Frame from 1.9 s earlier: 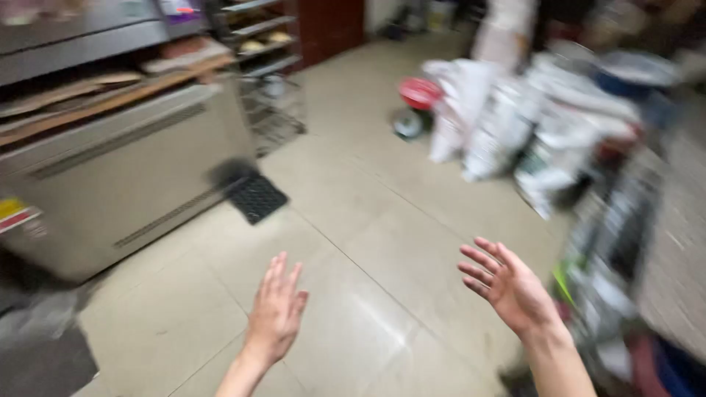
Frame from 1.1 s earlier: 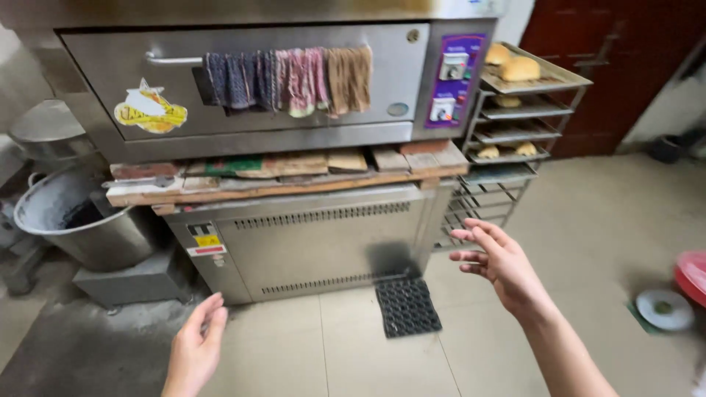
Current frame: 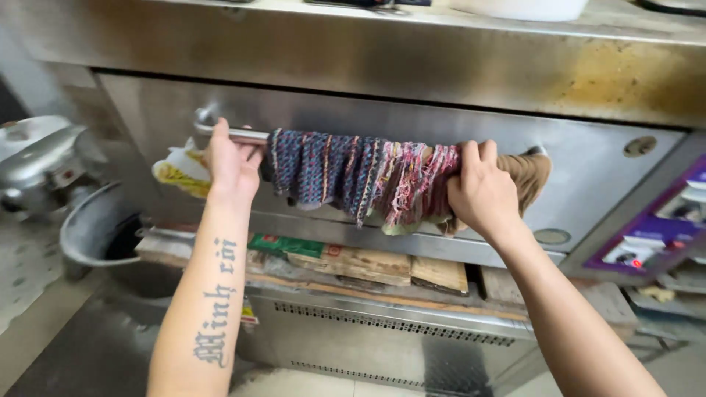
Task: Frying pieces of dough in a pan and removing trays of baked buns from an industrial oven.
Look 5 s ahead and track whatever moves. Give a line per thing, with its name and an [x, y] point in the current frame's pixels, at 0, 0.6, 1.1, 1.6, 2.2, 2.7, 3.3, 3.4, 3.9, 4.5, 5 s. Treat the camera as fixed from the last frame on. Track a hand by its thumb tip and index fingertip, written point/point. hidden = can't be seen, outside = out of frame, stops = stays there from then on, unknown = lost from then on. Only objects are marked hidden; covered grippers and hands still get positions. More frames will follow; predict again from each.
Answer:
steel oven door with cloth-wrapped handle: [364, 171] [342, 207] [338, 215] [340, 176] [341, 195] [358, 201] hidden hidden hidden hidden hidden
left hand: [218, 115]/[230, 127] [206, 207]/[216, 211] [211, 215]/[218, 218] [227, 144]/[233, 146] [227, 158]/[232, 159] unknown
right hand: [461, 183]/[464, 154] [445, 259]/[456, 230] [440, 270]/[451, 243] [445, 189]/[452, 170] [441, 204]/[447, 172] outside unknown

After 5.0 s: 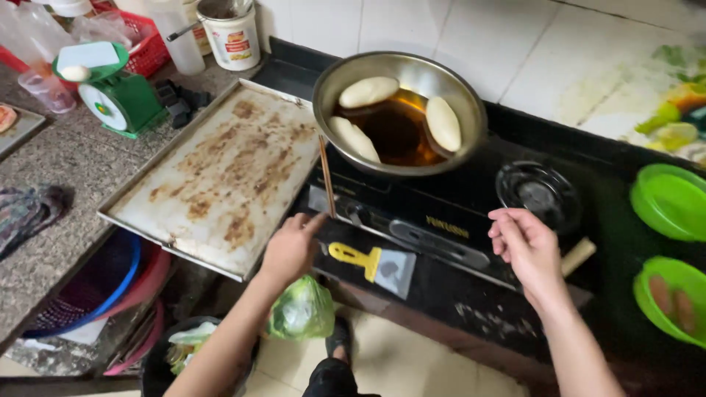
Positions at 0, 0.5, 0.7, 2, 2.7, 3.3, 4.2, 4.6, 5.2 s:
wooden chopstick: [325, 176] [327, 166] [265, 129] [392, 111] [384, 104] [388, 102] [398, 48] [417, 48] [416, 66]
wooden chopstick: [329, 176] [330, 167] [268, 129] [475, 110] [462, 107] [474, 103] [440, 103] [442, 108] [443, 108]
oval dough piece: [443, 124] [443, 124] [443, 124] [443, 124] [420, 121] [418, 109] stops
left hand: [316, 244]/[325, 218] [330, 208]/[340, 193] [286, 178]/[289, 158] [381, 111]/[387, 108] [370, 103]/[379, 97] [373, 101]/[382, 95] [395, 27]/[396, 33] [426, 12]/[414, 27] [428, 26]/[417, 42]
right hand: [505, 220]/[492, 216] [422, 149]/[412, 149] [366, 138]/[355, 122] [484, 111]/[484, 108] [471, 103]/[464, 106] [466, 96]/[459, 94] [450, 104]/[444, 103] stops

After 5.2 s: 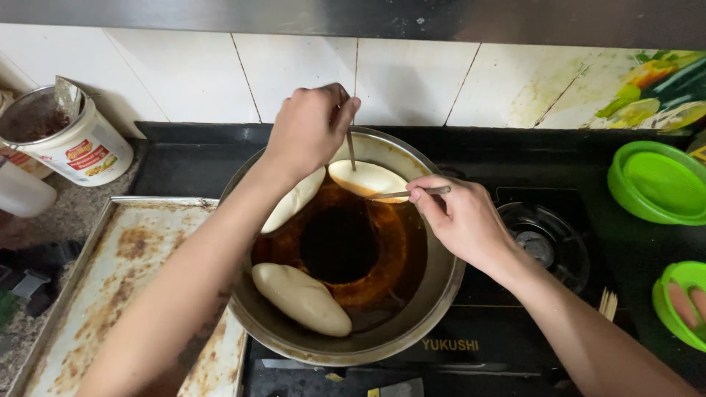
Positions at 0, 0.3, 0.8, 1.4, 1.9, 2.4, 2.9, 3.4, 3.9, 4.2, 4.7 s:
wooden chopstick: [350, 141] [372, 131] [385, 162] [385, 166] [384, 170] [392, 144] [388, 142] [376, 145] [367, 145] [374, 147] [386, 150]
oval dough piece: [370, 180] [372, 178] [383, 182] [384, 180] [387, 181] [383, 180] [392, 180] [387, 179] [387, 178] [392, 182] [386, 180]
left hand: [352, 90]/[342, 114] [379, 78]/[369, 108] [408, 108]/[391, 123] [412, 103]/[391, 122] [414, 105]/[394, 123] [406, 96]/[388, 120] [395, 146]/[383, 153] [388, 134]/[375, 143] [379, 129]/[365, 138] [407, 132]/[397, 147] [404, 120]/[390, 130]

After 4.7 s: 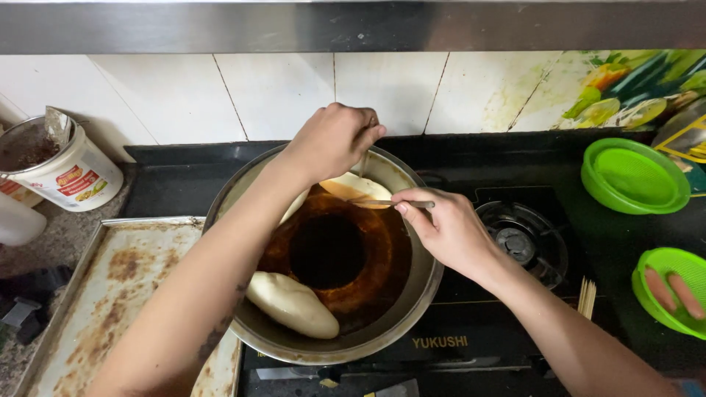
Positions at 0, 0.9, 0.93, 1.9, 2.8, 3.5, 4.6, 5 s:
wooden chopstick: [363, 161] [280, 147] [273, 152] [203, 212] [215, 227] [220, 208] [233, 166] [241, 163]
wooden chopstick: [390, 203] [390, 201] [388, 202] [326, 209] [330, 204] [320, 210] [311, 202] [311, 202]
oval dough piece: [356, 189] [343, 204] [341, 205] [373, 264] stops
oval dough piece: [293, 205] [293, 205] [293, 205] [218, 255] [237, 254] [212, 223] [226, 210] [232, 205]
left hand: [379, 132]/[367, 143] [268, 123]/[268, 128] [258, 127]/[257, 133] [188, 200]/[189, 201] [202, 215]/[209, 216] [204, 200]/[210, 200] [227, 119]/[220, 137] [239, 112]/[229, 134]
right hand: [405, 210]/[394, 205] [411, 211]/[396, 204] [406, 213]/[392, 205] [344, 217]/[334, 212] [346, 204]/[340, 201] [331, 206]/[323, 208] [324, 200]/[322, 196] [322, 199]/[321, 195]

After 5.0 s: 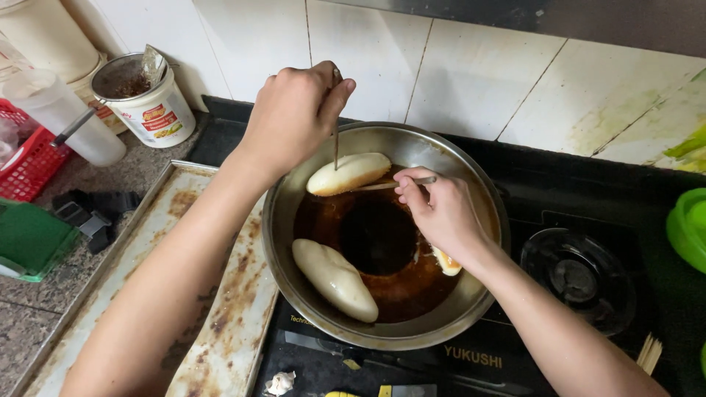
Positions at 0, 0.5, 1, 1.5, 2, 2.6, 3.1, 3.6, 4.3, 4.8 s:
wooden chopstick: [336, 135] [356, 123] [375, 139] [375, 141] [369, 152] [357, 130] [346, 110] hidden hidden hidden
oval dough piece: [349, 174] [350, 172] [353, 173] [355, 174] [354, 173] [353, 173] [354, 170] [354, 169] [356, 170] [365, 174]
left hand: [346, 84]/[330, 104] [369, 64]/[359, 83] [404, 76]/[388, 85] [404, 76]/[387, 88] [393, 103]/[378, 114] [365, 126]/[354, 130] [356, 119]/[348, 125] [348, 119]/[341, 129] [356, 119]/[348, 132] [399, 125]/[388, 132]

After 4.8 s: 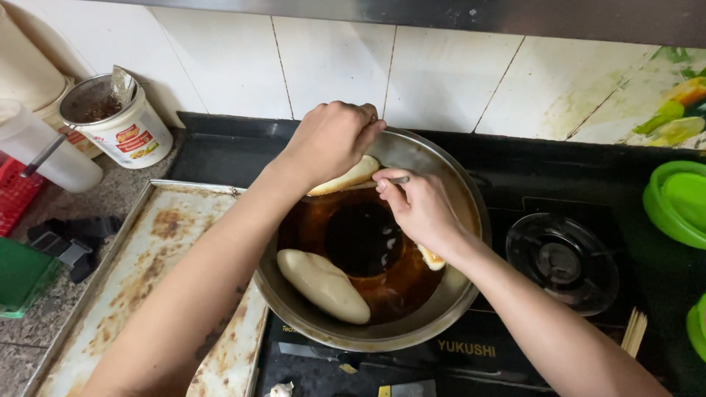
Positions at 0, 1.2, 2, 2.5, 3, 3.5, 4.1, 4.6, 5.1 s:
wooden chopstick: hidden [331, 136] [315, 146] [292, 188] [262, 203] [250, 263] [284, 275] [276, 266] [264, 262]
wooden chopstick: [370, 184] [396, 180] [398, 178] [410, 187] [394, 197] [405, 228] [402, 245] [407, 247] [418, 233]
oval dough piece: [344, 176] [342, 178] [340, 190] [332, 204] [326, 209] [323, 204] stops
oval dough piece: [323, 286] [323, 286] [323, 286] [323, 286] [323, 286] [319, 278] [340, 259] [331, 264] [332, 261]
left hand: [374, 126]/[364, 133] [332, 107]/[324, 116] [311, 120]/[307, 132] [269, 160]/[274, 175] [235, 180]/[240, 200] [232, 245]/[232, 261] [265, 266]/[266, 268] [258, 253]/[262, 250] [246, 242]/[248, 243]
right hand: [381, 184]/[373, 180] [407, 180]/[394, 180] [415, 178]/[404, 177] [429, 188]/[416, 183] [416, 195]/[400, 193] [424, 227]/[412, 221] [420, 243]/[412, 238] [424, 244]/[410, 246] [435, 234]/[421, 234]

